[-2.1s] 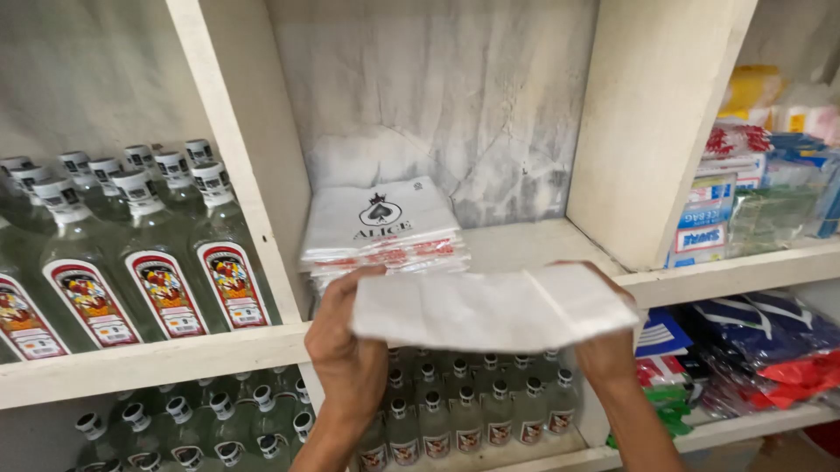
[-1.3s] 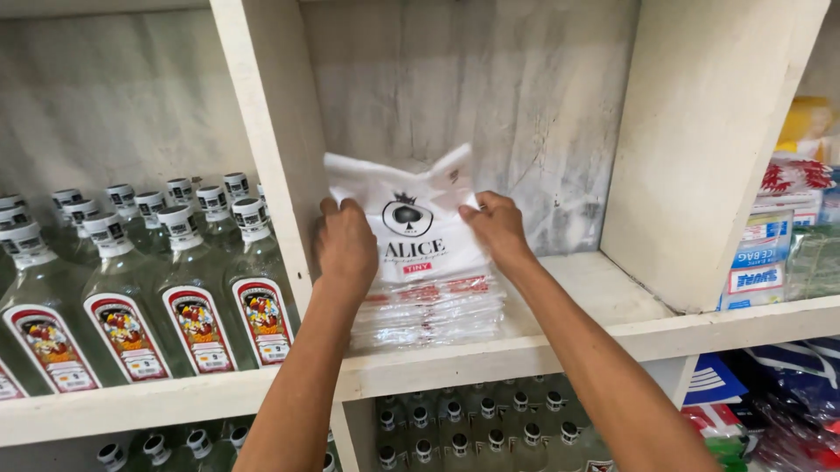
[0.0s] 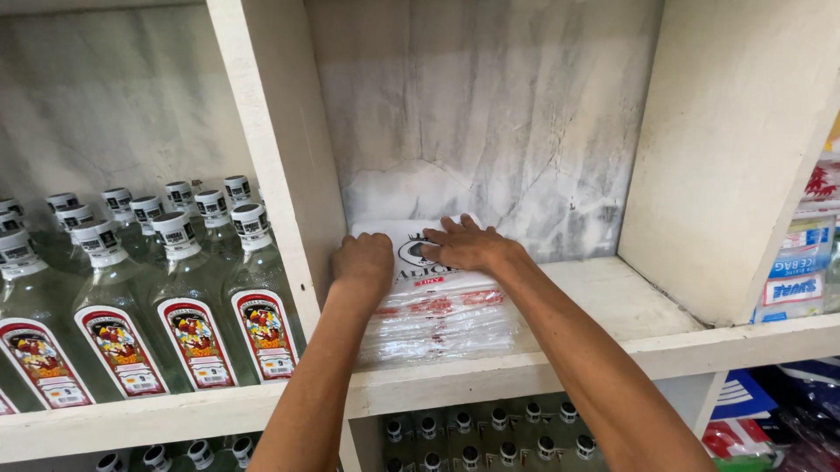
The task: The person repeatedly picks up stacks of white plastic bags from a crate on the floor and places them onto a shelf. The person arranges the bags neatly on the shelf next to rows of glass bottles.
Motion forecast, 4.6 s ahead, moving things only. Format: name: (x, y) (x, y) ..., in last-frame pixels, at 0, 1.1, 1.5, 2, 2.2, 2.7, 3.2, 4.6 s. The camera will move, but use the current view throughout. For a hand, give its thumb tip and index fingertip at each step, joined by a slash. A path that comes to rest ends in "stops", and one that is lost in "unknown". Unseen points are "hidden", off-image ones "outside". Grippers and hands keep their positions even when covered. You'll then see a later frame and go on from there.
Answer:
left hand: (380, 257)/(376, 251) (406, 252)/(399, 233) (409, 251)/(389, 233) (406, 251)/(378, 233) (405, 253)/(376, 234) stops
right hand: (420, 253)/(427, 230) (416, 239)/(417, 224) (434, 249)/(443, 227) (438, 249)/(443, 229) (436, 248)/(445, 228) (437, 250)/(444, 228) (442, 249)/(444, 230) (440, 247)/(440, 235)

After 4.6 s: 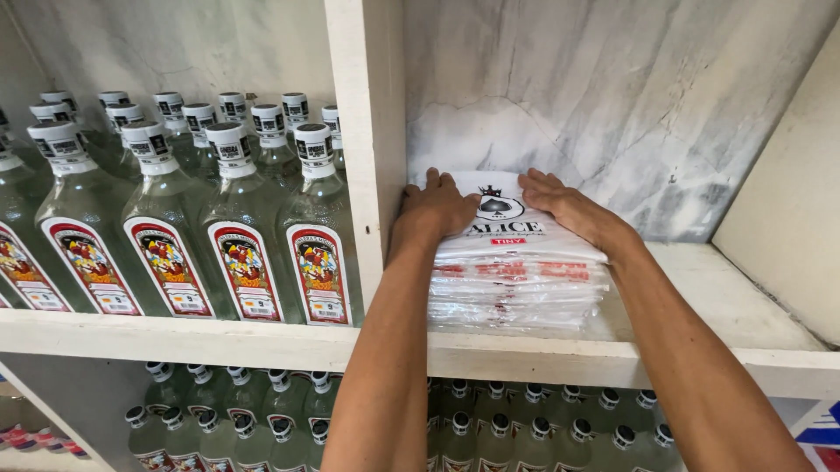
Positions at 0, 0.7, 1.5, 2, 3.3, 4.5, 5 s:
white ALICE plastic bag pack: (499, 215) (493, 214) (489, 212) (487, 211) (476, 212) (510, 222) (510, 222)
right hand: (522, 194)/(519, 180) (524, 192)/(520, 178) (528, 188)/(527, 173) (552, 175)/(544, 170) (620, 233)/(590, 206) outside outside

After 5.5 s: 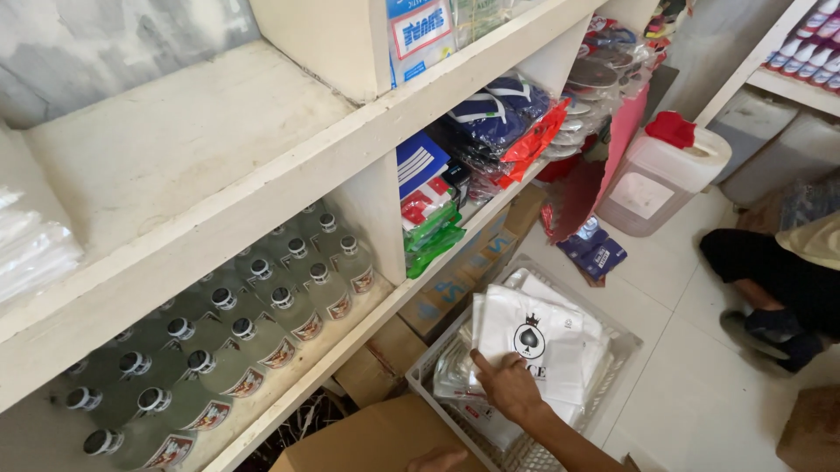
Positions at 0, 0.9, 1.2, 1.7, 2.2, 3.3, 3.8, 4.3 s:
white ALICE plastic bag pack: (529, 349) (507, 366) (505, 375) (457, 407) (420, 416) (400, 457) (389, 447) (282, 408)
left hand: (456, 465)/(461, 451) (485, 369)/(489, 374) (480, 389)/(483, 379) (447, 409)/(455, 396) (374, 427)/(384, 405) outside unknown
right hand: (481, 373)/(474, 345) (505, 410)/(505, 395) (546, 391)/(539, 381) (520, 362)/(512, 355) (463, 400)/(447, 389) (460, 422)/(449, 392) (476, 398)/(467, 368) unknown

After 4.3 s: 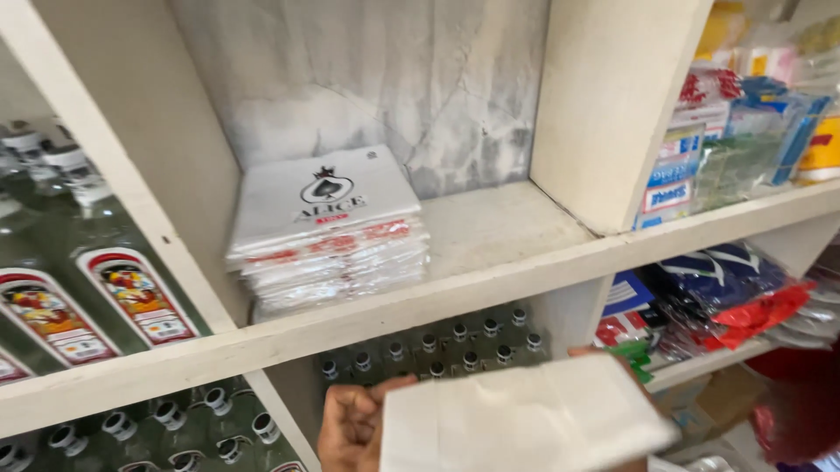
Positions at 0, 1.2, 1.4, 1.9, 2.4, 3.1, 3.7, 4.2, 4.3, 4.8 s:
white ALICE plastic bag pack: (518, 420) (320, 172) (331, 196) (327, 194) (333, 200) (336, 197) (337, 198) stops
left hand: (394, 401)/(373, 397) (254, 184)/(247, 166) (271, 204)/(262, 192) (279, 208)/(268, 194) (315, 171)/(288, 157) (321, 185)/(291, 167) (323, 185)/(293, 169) (325, 189)/(294, 170) (327, 190)/(295, 170) (328, 194)/(315, 176)

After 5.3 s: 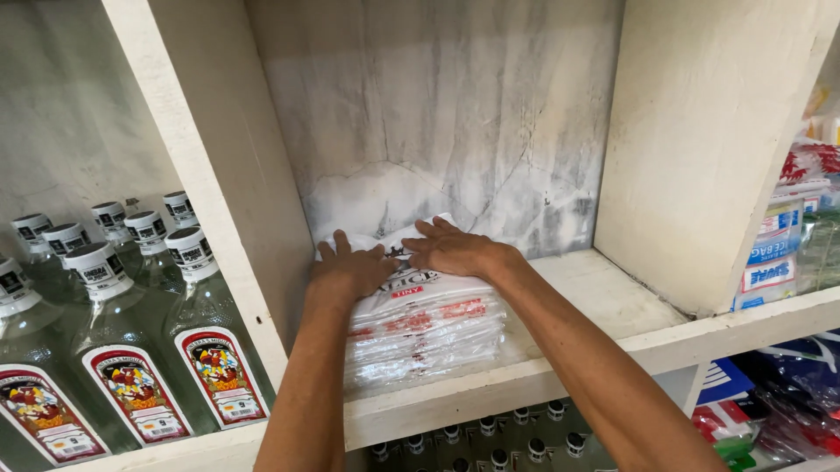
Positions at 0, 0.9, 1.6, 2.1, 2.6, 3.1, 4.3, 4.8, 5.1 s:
white ALICE plastic bag pack: (402, 269) (386, 277) (386, 277) (394, 270) (379, 277) (379, 284) (382, 287) (375, 290) (371, 294)
left hand: (397, 264)/(380, 245) (380, 271)/(375, 252) (383, 272)/(375, 257) (374, 270)/(374, 256) (372, 267)/(370, 255) (374, 274)/(371, 261) (374, 267)/(372, 255) (374, 278)/(371, 264) (368, 277)/(366, 263)
right hand: (408, 264)/(406, 241) (393, 275)/(378, 260) (390, 288)/(380, 262) (394, 251)/(381, 242) (371, 276)/(370, 259) (388, 302)/(392, 282) (372, 278)/(366, 262) (386, 304)/(390, 283) (384, 297)/(377, 273)

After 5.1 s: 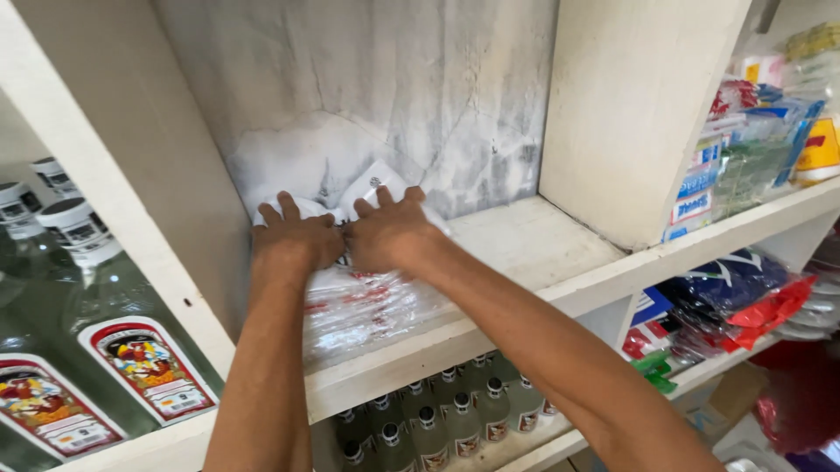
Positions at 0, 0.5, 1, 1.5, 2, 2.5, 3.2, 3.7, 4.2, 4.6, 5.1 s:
white ALICE plastic bag pack: (344, 249) (355, 224) (357, 225) (352, 225) (351, 224) (350, 226) (352, 226) (347, 227) (348, 226) (348, 229) (375, 232)
left hand: (338, 232)/(333, 217) (334, 215)/(292, 190) (333, 210)/(286, 191) (331, 212)/(284, 193) (330, 212)/(286, 193) (333, 213)/(285, 195) (333, 214)/(282, 197) (329, 197)/(281, 184) (326, 208)/(277, 193) (323, 207)/(284, 193) (408, 325)/(384, 264)
right hand: (360, 252)/(349, 227) (363, 207)/(365, 180) (366, 204)/(376, 176) (367, 203)/(379, 179) (366, 204)/(380, 177) (366, 200)/(381, 173) (365, 199)/(380, 175) (383, 191)/(394, 167) (370, 201)/(387, 181) (398, 200)/(400, 187) (562, 299)/(528, 260)

